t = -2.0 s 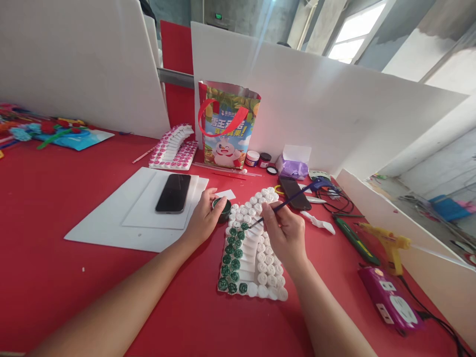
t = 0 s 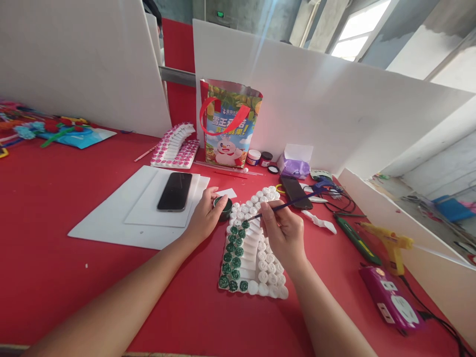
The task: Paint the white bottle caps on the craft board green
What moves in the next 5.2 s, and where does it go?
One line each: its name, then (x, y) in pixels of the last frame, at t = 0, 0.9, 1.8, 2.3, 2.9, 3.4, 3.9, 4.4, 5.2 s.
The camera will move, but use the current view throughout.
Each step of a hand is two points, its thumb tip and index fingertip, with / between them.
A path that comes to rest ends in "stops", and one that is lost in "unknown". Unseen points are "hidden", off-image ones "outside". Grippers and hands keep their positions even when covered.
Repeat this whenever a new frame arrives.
blue paintbrush: (283, 206) (315, 226) (320, 283) (310, 258) (307, 202) (293, 207) (295, 218) (310, 228) (279, 213)
small jar of green paint: (225, 207) (223, 208) (223, 210) (221, 210) (218, 201) (220, 201) (218, 202) (221, 199) (226, 201)
craft board with white and green bottle caps: (253, 247) (254, 246) (268, 228) (265, 227) (260, 229) (259, 233) (252, 238) stops
left hand: (224, 196)/(219, 191) (223, 193)/(218, 189) (225, 193)/(219, 190) (227, 221)/(222, 190) (228, 209)/(218, 183) stops
right hand: (263, 205)/(262, 218) (291, 200)/(286, 205) (308, 268)/(312, 251) (293, 247)/(298, 235) (300, 186)/(297, 183) (281, 195)/(280, 193) (297, 196)/(290, 191) (283, 206)/(274, 201) (260, 205)/(257, 211)

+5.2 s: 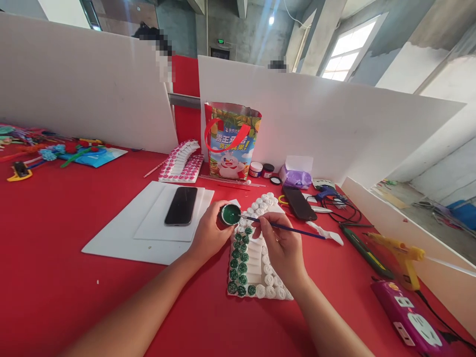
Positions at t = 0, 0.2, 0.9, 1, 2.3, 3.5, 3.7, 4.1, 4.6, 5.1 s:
blue paintbrush: (281, 226) (280, 226) (285, 227) (290, 226) (284, 230) (283, 230) (284, 229) (293, 208) (276, 212) (278, 213)
right hand: (263, 219)/(260, 224) (262, 219)/(259, 224) (265, 220)/(262, 223) (272, 218)/(268, 221) (267, 224)/(264, 236) (265, 224)/(261, 235) (265, 224)/(262, 235) (264, 206)/(263, 212) (257, 215)/(257, 222) (258, 215)/(258, 222)

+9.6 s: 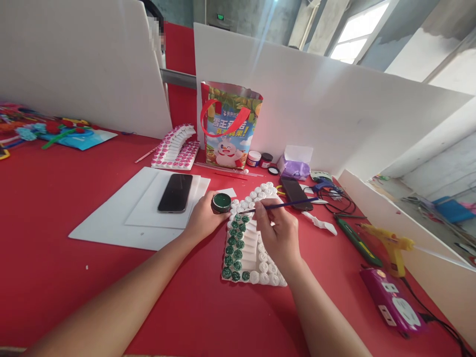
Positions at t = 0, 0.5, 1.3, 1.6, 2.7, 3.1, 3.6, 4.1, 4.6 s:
blue paintbrush: (277, 205) (277, 205) (277, 204) (278, 204) (267, 213) (282, 209) (276, 209) stops
right hand: (258, 205)/(257, 213) (257, 205)/(257, 214) (256, 205)/(257, 214) (257, 205)/(257, 215) (248, 208)/(242, 209) (265, 206)/(260, 212) (258, 210)/(254, 216) stops

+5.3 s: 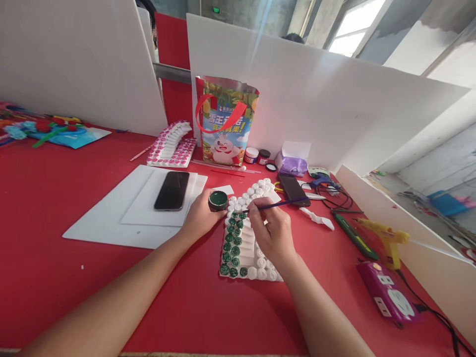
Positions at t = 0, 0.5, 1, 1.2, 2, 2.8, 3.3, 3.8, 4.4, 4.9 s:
blue paintbrush: (273, 204) (275, 203) (274, 205) (276, 204) (272, 205) (272, 204) (276, 201) (270, 205) (273, 205) (263, 203)
right hand: (254, 206)/(252, 214) (256, 205)/(254, 212) (255, 208)/(252, 215) (257, 207)/(254, 215) (253, 208)/(251, 216) (252, 203)/(250, 211) (256, 203)/(255, 210) (250, 205)/(247, 211) (252, 203)/(248, 209) (244, 204)/(243, 210)

